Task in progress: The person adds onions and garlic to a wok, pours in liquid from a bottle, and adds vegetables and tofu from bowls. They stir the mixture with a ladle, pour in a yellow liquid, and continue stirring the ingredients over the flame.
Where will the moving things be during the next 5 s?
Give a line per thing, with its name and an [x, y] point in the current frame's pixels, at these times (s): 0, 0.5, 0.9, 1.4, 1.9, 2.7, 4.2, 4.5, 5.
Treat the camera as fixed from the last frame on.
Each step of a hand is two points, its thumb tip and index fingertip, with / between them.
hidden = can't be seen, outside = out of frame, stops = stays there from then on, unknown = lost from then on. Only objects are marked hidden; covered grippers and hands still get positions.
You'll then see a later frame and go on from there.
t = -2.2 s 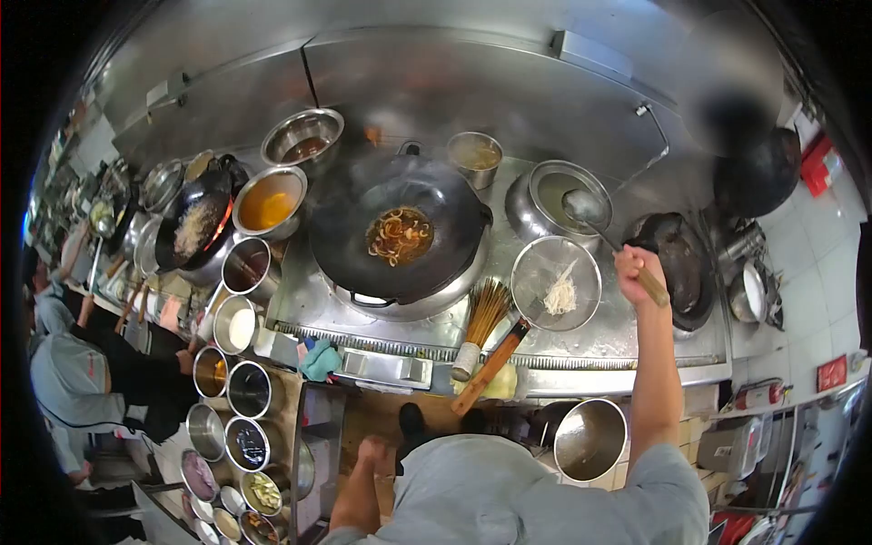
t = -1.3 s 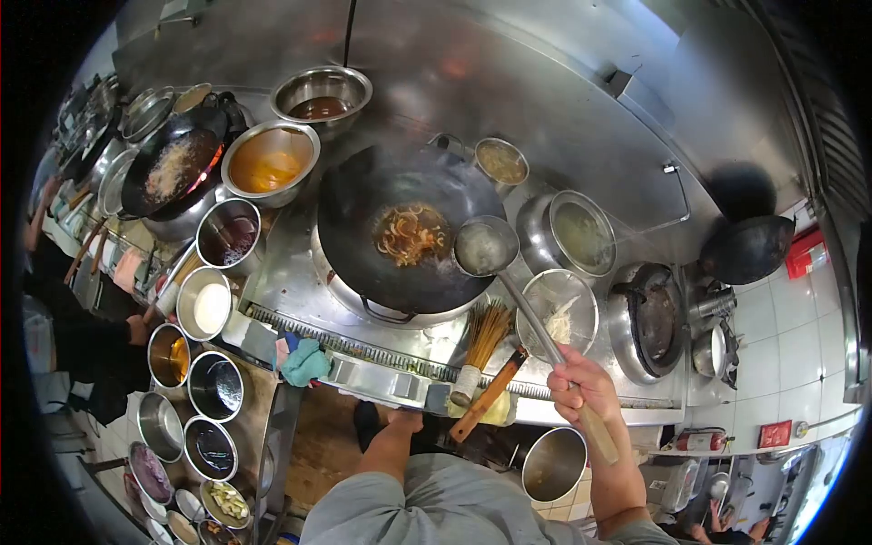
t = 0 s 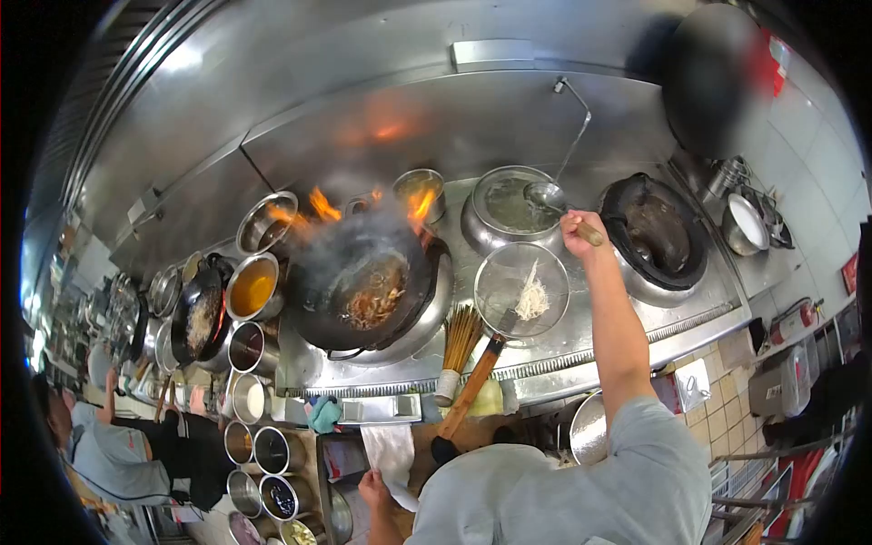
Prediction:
long steel ladle with wooden grip: [563, 213] [566, 215] [567, 217] [566, 218] [568, 218] [567, 224] [415, 294] [465, 267] [582, 281]
left hand: [378, 469]/[378, 471] [386, 467]/[384, 474] [389, 469]/[387, 475] [394, 473]/[391, 476] [397, 471]/[396, 475] [395, 473]/[394, 480] [426, 449]/[429, 446] [446, 427]/[457, 426] [487, 414]/[498, 405]
right hand: [570, 210]/[574, 213] [573, 213]/[577, 216] [577, 213]/[580, 217] [576, 213]/[579, 216] [579, 213]/[582, 217] [581, 219]/[583, 223] [450, 349]/[451, 311] [517, 355]/[519, 315] [585, 362]/[595, 339]

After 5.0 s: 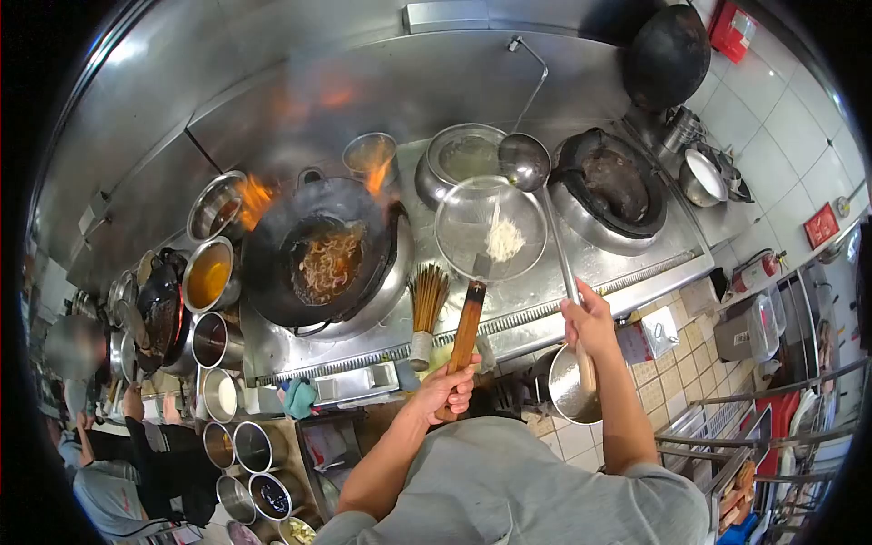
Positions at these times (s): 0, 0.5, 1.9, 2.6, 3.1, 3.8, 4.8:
long steel ladle with wooden grip: [553, 226] [550, 219] [430, 234] [359, 279] [319, 368] [256, 530] outside
mesh strainer with wooden handle: [488, 245] [355, 213] [481, 257] stops
left hand: [471, 371]/[480, 360] [375, 390]/[372, 367] [482, 358]/[489, 356] [426, 459]/[425, 454] outside outside outside
right hand: [565, 306]/[571, 283] [552, 306]/[563, 275] [477, 304]/[467, 274] [392, 310]/[379, 292] [361, 414]/[360, 401] outside outside

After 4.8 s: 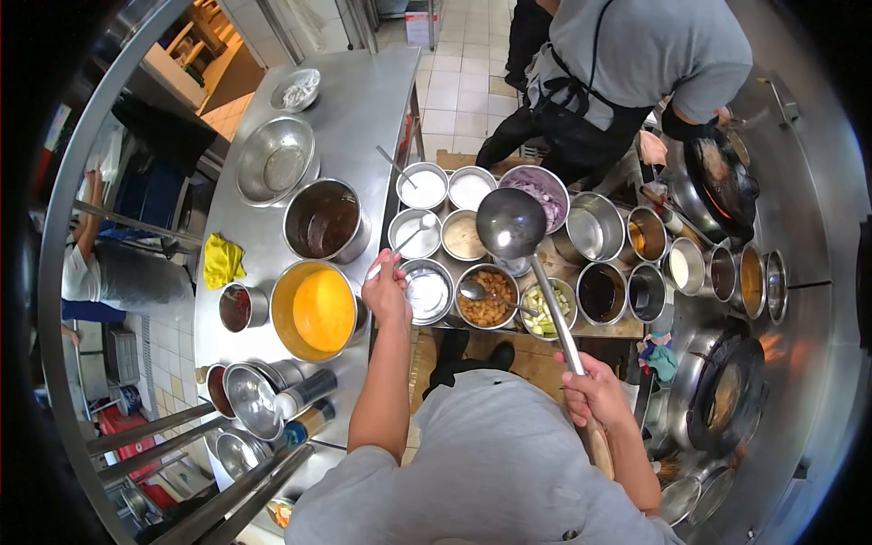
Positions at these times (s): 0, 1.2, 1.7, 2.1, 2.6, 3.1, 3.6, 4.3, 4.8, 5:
long steel ladle with wooden grip: [545, 290] [574, 307] [557, 300] [552, 297] [564, 302] [567, 299] [555, 288] [567, 296] stops
small metal seasoning spoon: [410, 237] [459, 237] [459, 238] [458, 190] [463, 192] [463, 193] [450, 201] [413, 184] [411, 190] [404, 197]
left hand: [387, 255]/[388, 250] [447, 239]/[447, 235] [438, 245]/[439, 239] [449, 195]/[447, 190] [449, 194]/[448, 192] [444, 195]/[445, 194] [434, 215]/[432, 207] [401, 188]/[402, 186] [396, 198]/[396, 196] [393, 204]/[393, 202]
right hand: [566, 379]/[558, 362] [582, 397]/[575, 378] [569, 383]/[560, 366] [565, 383]/[557, 364] [571, 388]/[564, 371] [576, 382]/[568, 364] [569, 367]/[558, 350] [576, 380]/[568, 363] stops

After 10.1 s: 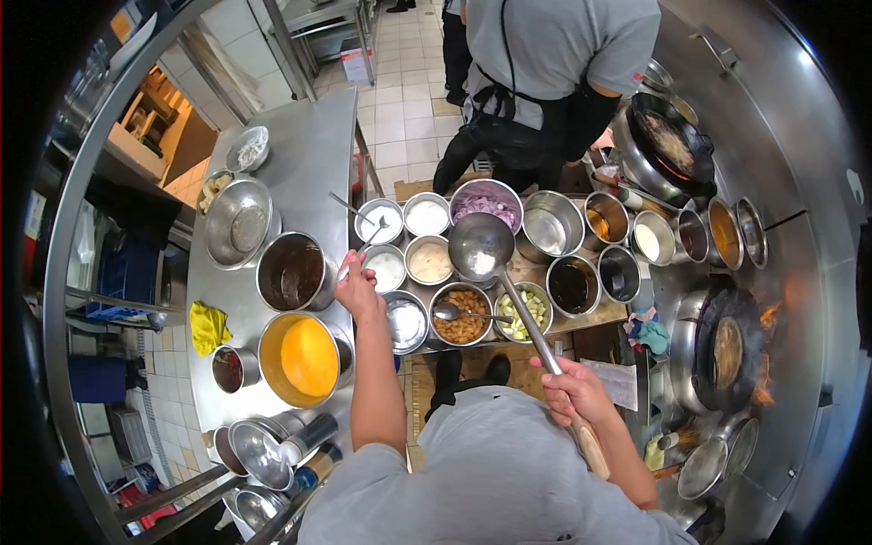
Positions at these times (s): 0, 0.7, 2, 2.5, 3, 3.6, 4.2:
long steel ladle with wooden grip: [519, 304] [501, 298] [514, 305] [504, 305] [629, 316] [743, 406] [745, 402]
small metal seasoning spoon: [372, 236] [404, 255] [356, 234] [395, 239] [377, 283] hidden hidden
left hand: [354, 255]/[354, 251] [395, 261]/[394, 254] [345, 247]/[342, 242] [369, 256]/[369, 249] [365, 286]/[363, 285] [391, 319]/[361, 317] [718, 404]/[729, 389]
right hand: [547, 381]/[534, 364] [528, 367]/[513, 352] [539, 377]/[526, 361] [528, 371]/[513, 356] [617, 395]/[608, 374] [729, 414]/[727, 416] [738, 418]/[737, 411]

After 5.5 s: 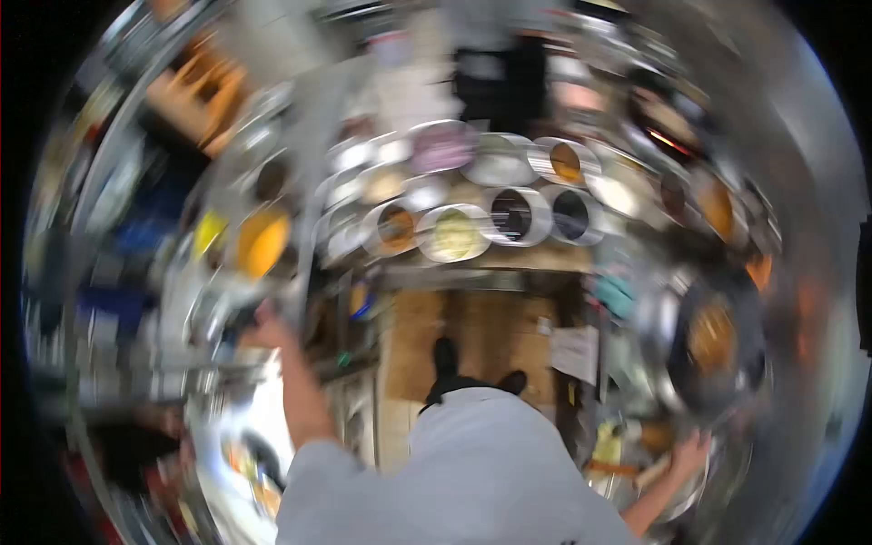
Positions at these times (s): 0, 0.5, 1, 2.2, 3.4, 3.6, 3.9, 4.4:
long steel ladle with wooden grip: [708, 429] [737, 480] [755, 524] [725, 416] [704, 401] [722, 393] hidden hidden
squeeze bottle of dark sauce: [243, 323] [330, 326] [486, 325] [716, 384] [571, 337] [348, 349] [246, 324] [241, 321]

